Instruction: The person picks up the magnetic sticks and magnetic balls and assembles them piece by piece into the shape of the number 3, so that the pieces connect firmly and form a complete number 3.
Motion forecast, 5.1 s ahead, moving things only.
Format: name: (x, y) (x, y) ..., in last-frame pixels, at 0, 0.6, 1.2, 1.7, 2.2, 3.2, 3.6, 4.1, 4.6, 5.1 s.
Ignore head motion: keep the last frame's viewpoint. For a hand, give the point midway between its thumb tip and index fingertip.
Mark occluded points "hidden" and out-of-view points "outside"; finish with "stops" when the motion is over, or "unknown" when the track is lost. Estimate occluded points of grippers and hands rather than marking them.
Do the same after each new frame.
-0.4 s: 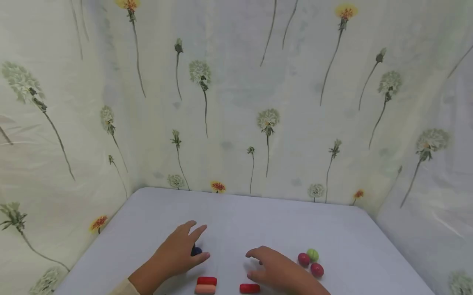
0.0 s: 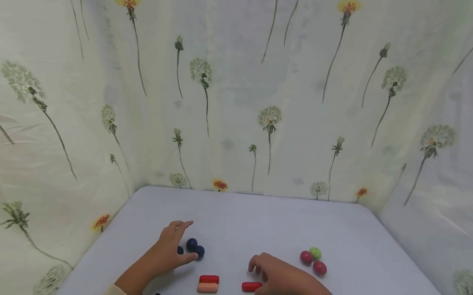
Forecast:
red magnetic stick: (251, 287) (251, 279) (250, 268) stops
dark blue magnetic ball: (180, 251) (178, 253) (178, 254) (187, 262) (197, 265) (224, 272) (233, 266) stops
left hand: (207, 236) (195, 246) (190, 252) (196, 259) (206, 263) (234, 268) (243, 263) stops
right hand: (261, 279) (264, 274) (263, 266) (263, 262) (263, 260) (261, 261) (261, 262) (261, 261) (280, 252) (306, 249)

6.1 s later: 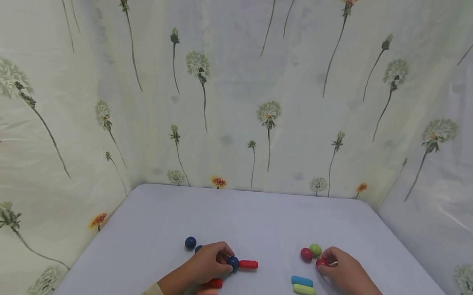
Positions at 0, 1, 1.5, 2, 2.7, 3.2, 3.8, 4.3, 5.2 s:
red magnetic ball: (322, 265) (307, 259) (291, 261) (275, 262) (264, 263) stops
right hand: (324, 260) (309, 253) (296, 255) (283, 257) (272, 258) (270, 259) (272, 257) (282, 255) (299, 263)

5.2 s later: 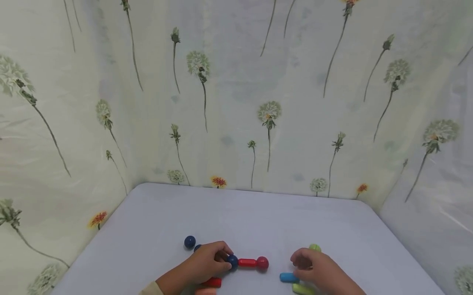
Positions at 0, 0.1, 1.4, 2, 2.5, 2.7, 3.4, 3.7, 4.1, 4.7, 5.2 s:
light blue magnetic stick: (290, 278) (290, 278) (291, 274) (284, 263) (276, 253) (271, 249) (260, 243) (258, 244) (258, 247) (260, 248) (261, 250)
right hand: (299, 264) (299, 267) (297, 272) (293, 261) (286, 253) (281, 249) (271, 242) (269, 243) (269, 245) (274, 247) (271, 250)

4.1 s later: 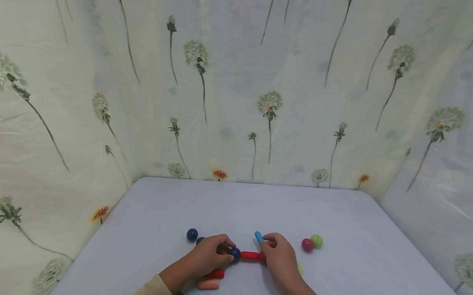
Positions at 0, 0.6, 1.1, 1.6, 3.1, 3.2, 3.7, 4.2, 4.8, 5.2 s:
left hand: (244, 251) (245, 251) (244, 252) (245, 252) (245, 251) (246, 249) (261, 251) (268, 255) stops
right hand: (271, 237) (276, 238) (272, 242) (275, 241) (281, 236) (286, 233) (313, 228) (321, 229) stops

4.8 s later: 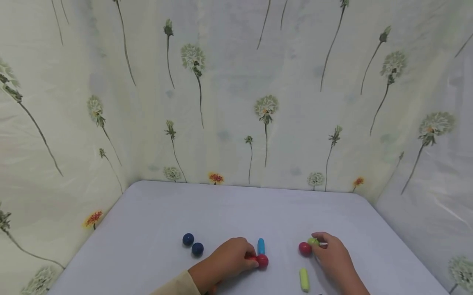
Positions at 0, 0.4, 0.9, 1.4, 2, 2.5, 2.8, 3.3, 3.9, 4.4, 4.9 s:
lime green magnetic ball: (313, 243) (314, 242) (301, 235) (274, 233) (261, 231) (259, 236) stops
right hand: (318, 236) (318, 235) (306, 229) (282, 229) (270, 226) (269, 229) (272, 228) (281, 237) (303, 260) (309, 272) (310, 274)

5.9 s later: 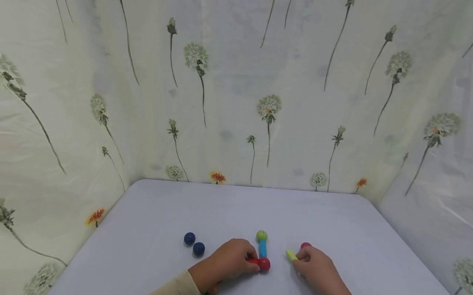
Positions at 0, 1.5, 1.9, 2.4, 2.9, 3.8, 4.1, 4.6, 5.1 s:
lime green magnetic stick: (292, 256) (267, 220) (261, 219) (259, 222) stops
right hand: (301, 258) (276, 217) (270, 218) (269, 220) (268, 220) (273, 219) (273, 217) (290, 220) (305, 231)

